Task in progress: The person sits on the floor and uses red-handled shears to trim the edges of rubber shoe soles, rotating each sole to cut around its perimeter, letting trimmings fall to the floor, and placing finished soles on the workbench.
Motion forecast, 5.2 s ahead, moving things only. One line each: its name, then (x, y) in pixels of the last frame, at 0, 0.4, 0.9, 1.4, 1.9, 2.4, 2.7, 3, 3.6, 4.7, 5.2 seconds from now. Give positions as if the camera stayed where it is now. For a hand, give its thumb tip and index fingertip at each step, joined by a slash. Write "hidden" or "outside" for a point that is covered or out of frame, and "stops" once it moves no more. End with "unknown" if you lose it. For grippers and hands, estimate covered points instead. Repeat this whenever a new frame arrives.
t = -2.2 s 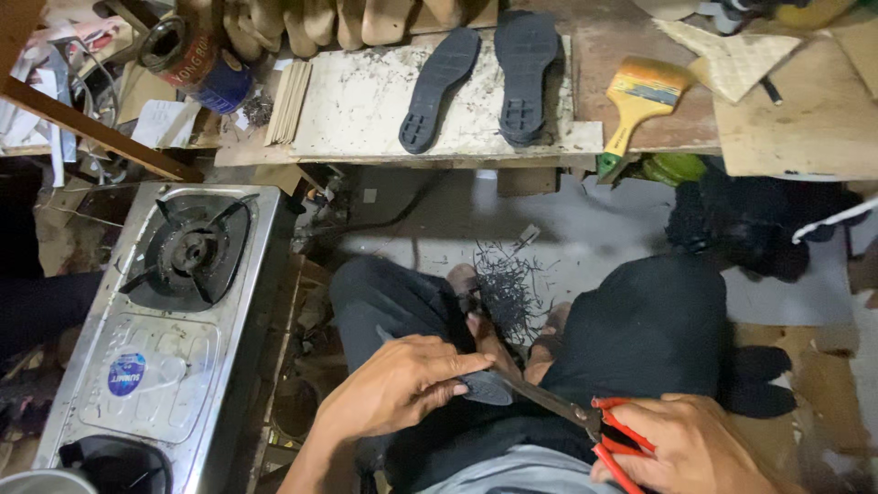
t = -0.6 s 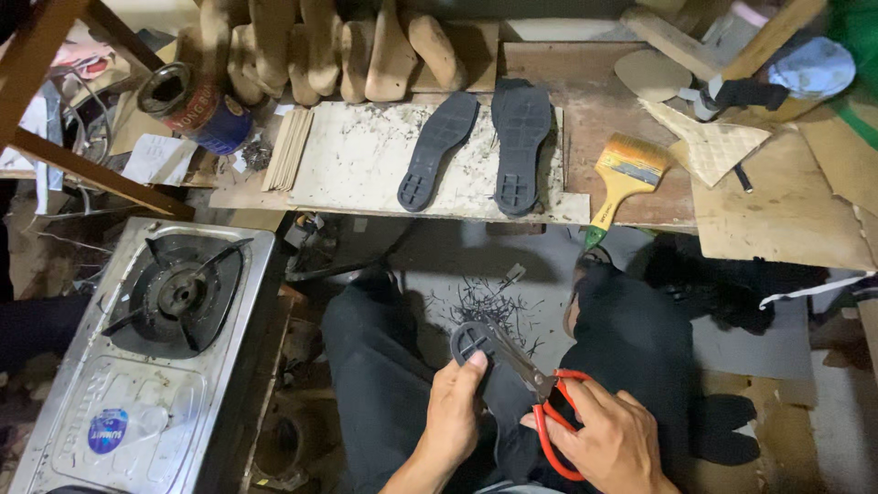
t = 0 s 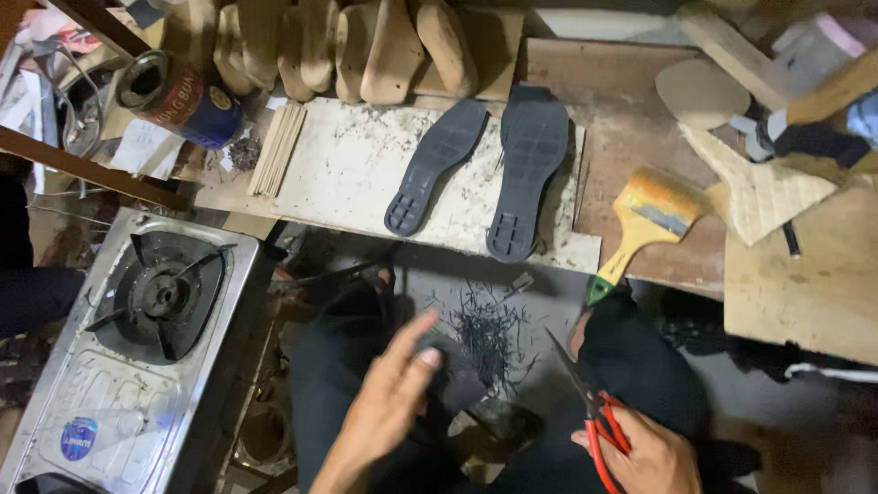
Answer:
red-handled shears: (591, 405) (551, 409) (557, 420) (558, 419) (559, 423) (556, 415) (557, 426) (557, 423) (512, 459) (504, 460) (493, 481)
black rubber shoe sole: (456, 368) (332, 196) (397, 180) (422, 164) (409, 173) (389, 192) stops
black rubber shoe sole: (527, 178) (527, 178) (527, 178) (527, 178) (527, 178) (527, 178) (530, 159) (488, 182) (426, 341) (456, 384) (442, 388)
left hand: (433, 360)/(436, 319) (297, 265)/(276, 236) (403, 238)/(379, 203) (409, 219)/(397, 181) (406, 228)/(390, 185) (477, 218)/(444, 174) (524, 228)/(484, 205) (431, 253)/(439, 218) (411, 388)/(408, 347) (424, 428)/(422, 376) (397, 406)/(399, 374)
right hand: (582, 439)/(602, 404) (553, 447)/(565, 424) (552, 457)/(562, 433) (552, 453)/(569, 428) (556, 461)/(563, 442) (554, 451)/(563, 432) (553, 461)/(571, 434) (551, 451)/(581, 419) (502, 489)/(510, 465) outside outside

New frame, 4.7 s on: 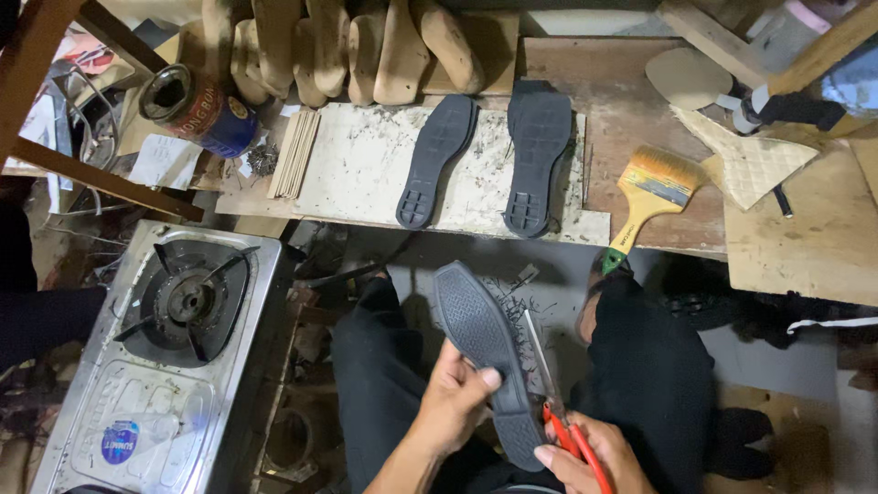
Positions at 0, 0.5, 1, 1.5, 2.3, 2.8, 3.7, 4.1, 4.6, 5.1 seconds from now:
red-handled shears: (554, 408) (547, 427) (539, 414) (538, 414) (541, 411) (548, 415) (552, 425) (562, 442) (546, 406) (564, 374)
black rubber shoe sole: (490, 360) (481, 366) (489, 386) (488, 397) (498, 394) (479, 393) (480, 406) (476, 415) (516, 445) (502, 376)
left hand: (490, 368)/(482, 324) (463, 351)/(460, 324) (475, 376)/(471, 350) (480, 391)/(478, 360) (481, 384)/(485, 365) (464, 389)/(476, 374) (467, 402)/(478, 391) (467, 410)/(480, 398) (511, 442)/(520, 424) (489, 407)/(503, 363)
right hand: (545, 456)/(551, 447) (545, 465)/(555, 455) (530, 455)/(542, 430) (533, 458)/(543, 432) (529, 455)/(550, 423) (541, 468)/(556, 424) (545, 488)/(559, 431) outside/(581, 462) (532, 452)/(542, 426) (541, 414)/(543, 394)

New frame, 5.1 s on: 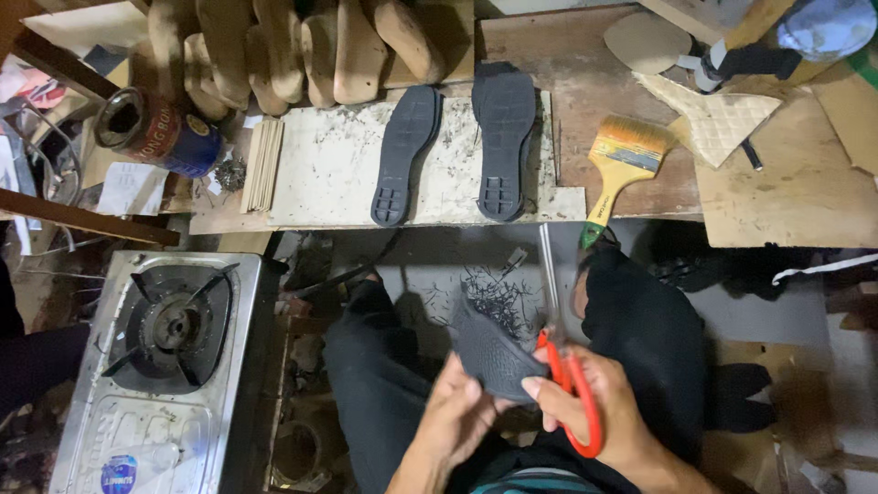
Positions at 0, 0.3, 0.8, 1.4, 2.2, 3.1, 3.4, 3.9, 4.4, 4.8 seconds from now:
red-handled shears: (556, 343) (556, 373) (544, 392) (545, 404) (542, 407) (540, 406) (545, 405) (526, 407) (521, 385) (542, 400)
black rubber shoe sole: (494, 353) (393, 318) (413, 331) (408, 336) (406, 338) (417, 347) (461, 357) (451, 355) (478, 389) (471, 391)
left hand: (482, 383)/(493, 339) (429, 344)/(411, 308) (436, 356)/(418, 317) (432, 365)/(414, 323) (427, 367)/(410, 326) (440, 380)/(427, 336) (476, 401)/(471, 350) (419, 349)/(429, 329) (461, 384)/(470, 360) (459, 390)/(471, 370)
right hand: (536, 385)/(537, 366) (545, 412)/(550, 376) (536, 438)/(541, 374) (540, 454)/(543, 390) (538, 447)/(539, 391) (542, 440)/(547, 414) (529, 432)/(547, 413) (526, 445)/(548, 438) (509, 438)/(524, 375) (540, 455)/(545, 399)

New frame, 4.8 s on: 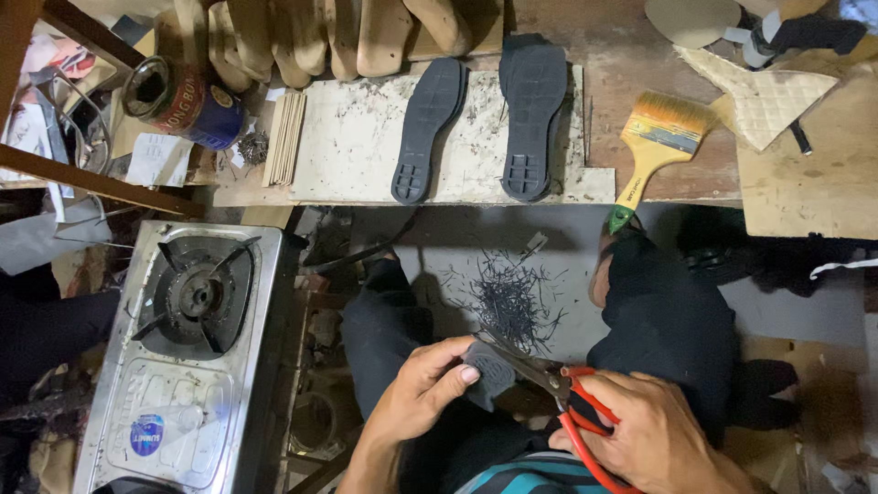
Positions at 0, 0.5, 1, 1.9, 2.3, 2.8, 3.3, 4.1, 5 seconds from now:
red-handled shears: (560, 386) (600, 397) (576, 379) (556, 376) (574, 407) (554, 389) (565, 407) (572, 398) (600, 368)
black rubber shoe sole: (487, 372) (488, 376) (420, 285) (438, 330) (420, 321) (440, 323) (402, 319) (414, 320) (447, 120)
left hand: (475, 371)/(487, 351) (473, 383)/(482, 361) (441, 335)/(449, 308) (461, 355)/(463, 340) (452, 368)/(454, 347) (447, 341)/(453, 317) (431, 355)/(430, 334) (437, 361)/(438, 326) (428, 175)/(412, 155)
right hand: (555, 440)/(563, 384) (600, 447)/(611, 410) (567, 416)/(575, 393) (549, 432)/(560, 366) (572, 460)/(585, 414) (544, 442)/(557, 374) (566, 454)/(573, 418) (572, 439)/(579, 415) (599, 398)/(613, 370)

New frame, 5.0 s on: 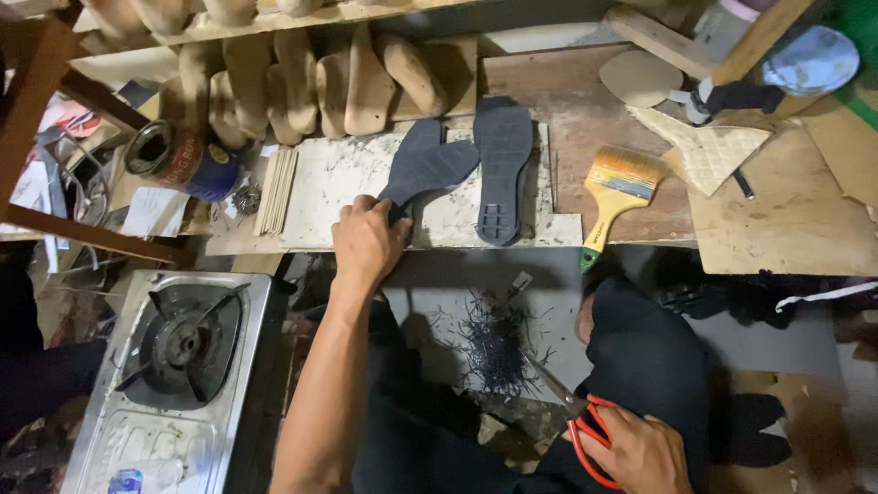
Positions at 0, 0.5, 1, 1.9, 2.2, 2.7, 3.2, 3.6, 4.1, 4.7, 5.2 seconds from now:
red-handled shears: (575, 406) (570, 399) (573, 401) (575, 398) (579, 407) (549, 427) (540, 426) (530, 410) (531, 421) (539, 419) (556, 436)
black rubber shoe sole: (423, 174) (405, 167) (412, 173) (405, 181) stops
black rubber shoe sole: (502, 173) (502, 173) (502, 173) (509, 177) (483, 316) (429, 331) (459, 368) (474, 379) (473, 390) (464, 388) (463, 406)
left hand: (405, 225)/(389, 207) (402, 218)/(386, 202) (410, 222)/(398, 210) (466, 214)/(474, 194) (486, 337)/(487, 293) (447, 360)/(433, 319) (422, 350)/(416, 320) (455, 374)/(448, 340) (456, 388)/(453, 354) (449, 388)/(458, 372) (451, 403)/(462, 395)
right hand: (575, 437)/(588, 407) (576, 427)/(594, 393) (578, 428)/(590, 402) (579, 428)/(592, 396) (575, 429)/(590, 404) (548, 471)/(553, 439) (530, 458)/(548, 448) (518, 457)/(532, 399) (526, 464)/(530, 408) (537, 466)/(548, 433) (561, 475)/(569, 454)

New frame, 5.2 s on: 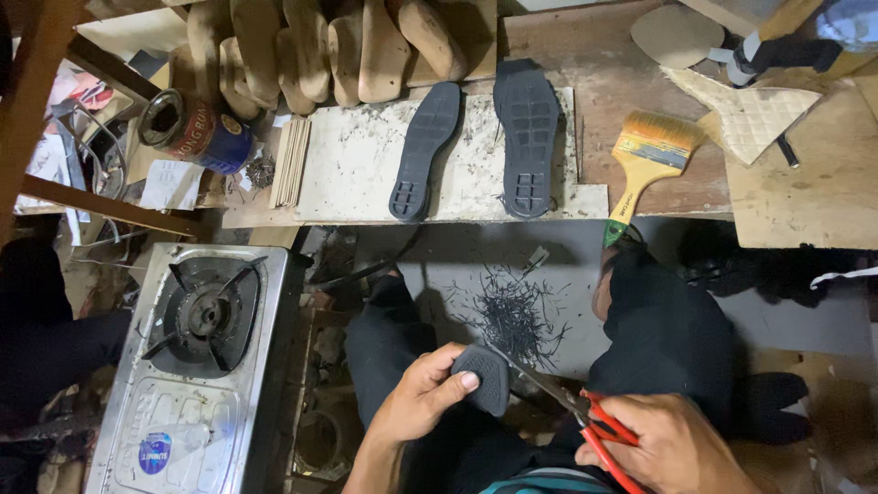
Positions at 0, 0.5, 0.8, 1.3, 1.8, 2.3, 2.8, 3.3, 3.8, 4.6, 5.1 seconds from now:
red-handled shears: (580, 410) (578, 340) (601, 347) (575, 383) (546, 399) (535, 375) (569, 409) (572, 408) (587, 422) (564, 383) (542, 382)
black rubber shoe sole: (483, 379) (547, 386) (528, 359) (467, 332) (470, 356) (503, 388) (476, 377) (483, 387) (475, 390) (449, 397) (471, 405)
left hand: (472, 375)/(484, 367) (506, 384)/(512, 354) (495, 377)/(531, 352) (475, 355)/(464, 309) (428, 324)/(441, 306) (482, 365)/(496, 349) (465, 374)/(481, 352) (475, 391)/(481, 327) (471, 400)/(478, 320) (406, 316)/(457, 305) (430, 334)/(471, 313)
right hand: (585, 449)/(594, 428) (558, 380)/(569, 382) (576, 392)/(573, 384) (558, 419)/(566, 396) (545, 442)/(562, 430) (524, 425)/(544, 385) (565, 457)/(579, 412) (573, 465)/(580, 405) (597, 472)/(604, 437) (554, 422)/(571, 395) (532, 419)/(555, 383)

